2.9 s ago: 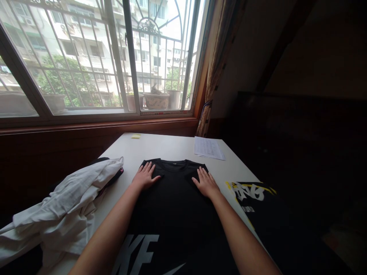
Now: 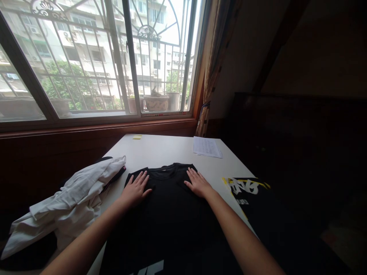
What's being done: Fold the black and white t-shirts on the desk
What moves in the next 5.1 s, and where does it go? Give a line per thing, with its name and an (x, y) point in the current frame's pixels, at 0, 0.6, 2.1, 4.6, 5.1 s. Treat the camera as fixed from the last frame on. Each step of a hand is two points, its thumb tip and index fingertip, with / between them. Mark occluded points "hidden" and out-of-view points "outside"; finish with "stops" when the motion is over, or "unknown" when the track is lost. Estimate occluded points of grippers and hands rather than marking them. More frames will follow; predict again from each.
black Nike t-shirt: (170, 237) (172, 230) (189, 234) (186, 222) (186, 221)
left hand: (152, 190)/(151, 177) (174, 194)/(181, 181) (170, 185)/(172, 173) (160, 189)/(154, 178) (162, 193)/(155, 183)

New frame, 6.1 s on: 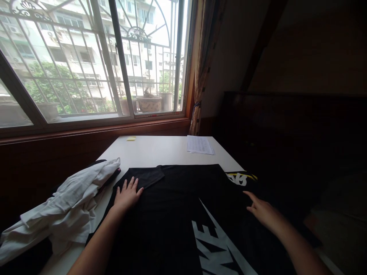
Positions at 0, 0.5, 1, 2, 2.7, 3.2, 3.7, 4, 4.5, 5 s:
left hand: (142, 188)/(138, 180) (146, 177)/(145, 169) (146, 175)/(143, 168) (159, 173)/(159, 166) unknown
right hand: (249, 205)/(244, 192) (199, 192)/(198, 183) (163, 176)/(165, 169) (163, 175)/(166, 167) (189, 172)/(193, 165) (197, 172)/(201, 165) stops

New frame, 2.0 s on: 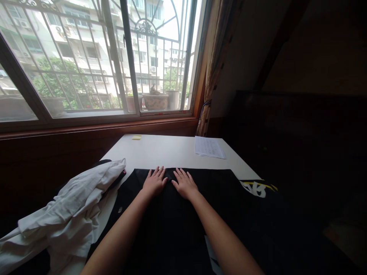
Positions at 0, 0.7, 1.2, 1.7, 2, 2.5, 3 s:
right hand: (172, 180)/(174, 171) (200, 178)/(204, 170) (208, 178)/(213, 170) stops

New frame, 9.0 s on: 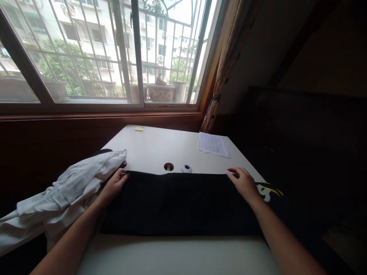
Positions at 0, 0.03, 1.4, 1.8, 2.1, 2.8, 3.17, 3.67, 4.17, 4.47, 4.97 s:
black Nike t-shirt: (179, 203) (179, 203) (177, 204) (178, 203) (179, 202) (180, 215) (181, 245) (186, 241) stops
left hand: (132, 174)/(130, 174) (131, 174)/(130, 174) (132, 177)/(133, 178) (132, 176)/(131, 178) (132, 174)/(131, 175) (148, 189)/(150, 183) (131, 213)/(136, 203) (166, 202)/(168, 198) (165, 198)/(164, 198) (162, 198)/(162, 199) (162, 198)/(163, 200)

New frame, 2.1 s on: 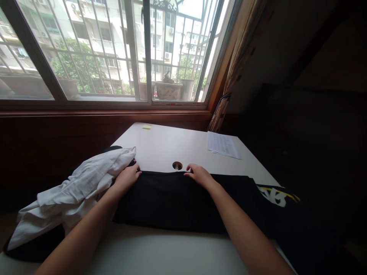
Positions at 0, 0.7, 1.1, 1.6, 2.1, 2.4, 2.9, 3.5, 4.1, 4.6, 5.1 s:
black Nike t-shirt: (188, 202) (191, 216) (192, 246) (198, 243) (197, 241) (197, 241) (198, 242) (197, 238) (192, 241) stops
left hand: (142, 172)/(141, 173) (158, 187)/(159, 181) (142, 210)/(147, 200) (177, 201)/(179, 197) (176, 198)/(174, 197) (173, 197)/(173, 198) (172, 197)/(173, 199) (171, 196)/(174, 194) (206, 235)/(207, 212) (196, 222)/(198, 202) outside/(239, 247)
right hand: (185, 174)/(187, 171) (214, 189)/(216, 186) (241, 211)/(240, 207) (262, 203)/(260, 200) (254, 195)/(253, 193) (254, 197)/(253, 197) (258, 199)/(256, 197) (253, 196)/(256, 195) (233, 237)/(226, 214) (245, 235)/(240, 211) (248, 234)/(244, 212)

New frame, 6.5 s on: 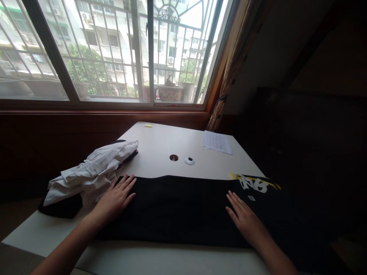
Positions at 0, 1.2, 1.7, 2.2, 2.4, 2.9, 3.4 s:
left hand: (135, 194)/(138, 180) (133, 208)/(134, 191) (133, 208)/(134, 191) unknown
right hand: (228, 209)/(227, 195) (231, 220)/(230, 204) (251, 220)/(247, 209) (256, 217)/(261, 215) (260, 217)/(260, 220) (260, 217)/(261, 225) (280, 221)/(280, 225)

